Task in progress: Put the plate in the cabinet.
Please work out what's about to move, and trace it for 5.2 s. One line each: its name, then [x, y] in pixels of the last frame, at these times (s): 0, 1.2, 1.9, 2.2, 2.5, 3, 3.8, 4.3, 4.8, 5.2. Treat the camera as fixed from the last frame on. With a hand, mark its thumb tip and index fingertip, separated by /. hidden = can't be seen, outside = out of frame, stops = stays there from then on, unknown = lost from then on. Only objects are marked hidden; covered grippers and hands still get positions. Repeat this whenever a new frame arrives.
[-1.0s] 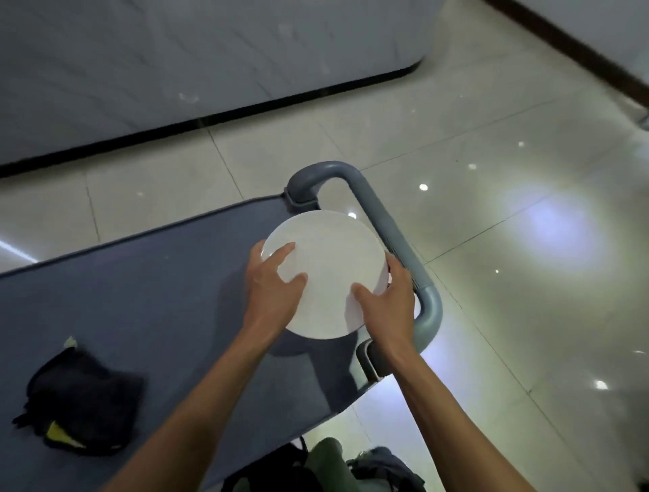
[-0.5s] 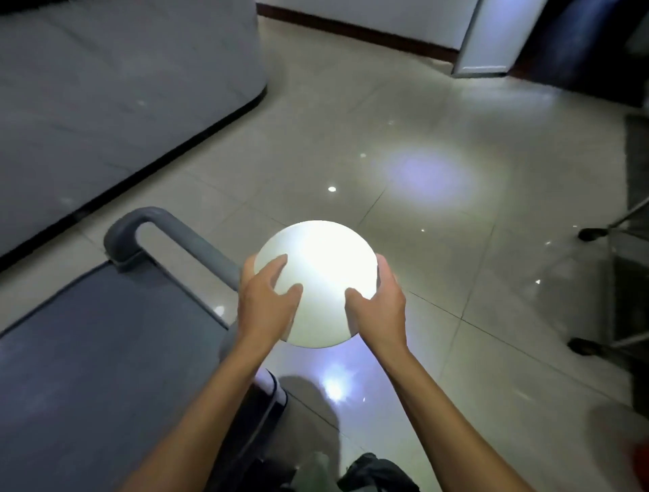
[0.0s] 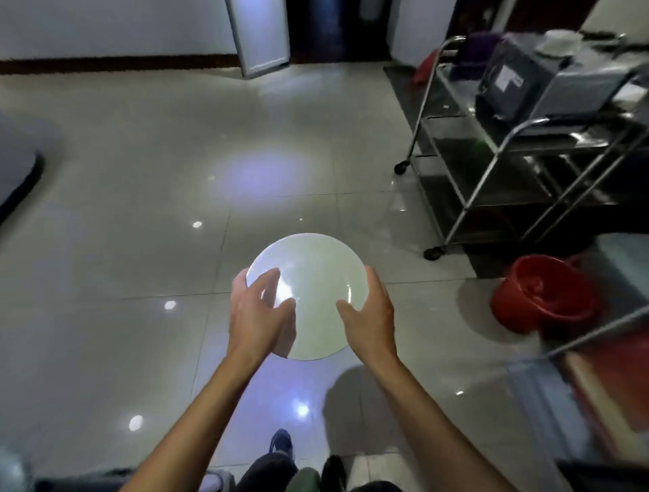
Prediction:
round white plate: [307, 296] outside outside outside outside hidden hidden hidden hidden hidden
left hand: [289, 299]/[281, 271] outside outside outside outside unknown
right hand: [343, 300]/[361, 266] outside outside unknown

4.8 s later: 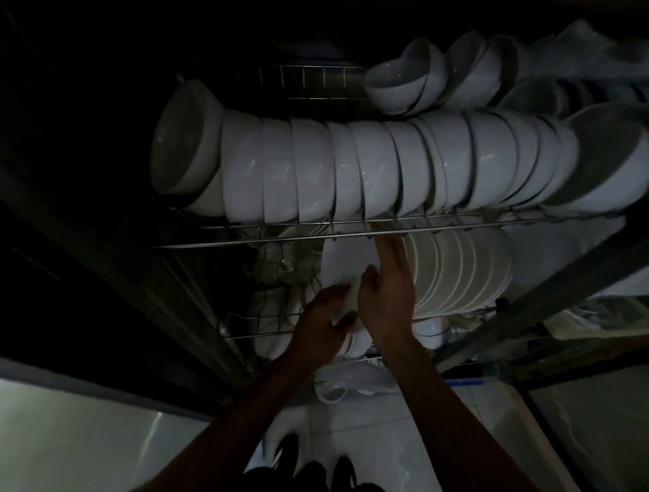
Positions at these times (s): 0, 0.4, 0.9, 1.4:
left hand: [353, 312]/[348, 287] [348, 305]/[344, 282] [345, 303]/[342, 283] [338, 321]/[340, 301]
right hand: [375, 271]/[379, 222] [365, 266]/[366, 221] [365, 276]/[380, 228] [356, 299]/[374, 248]

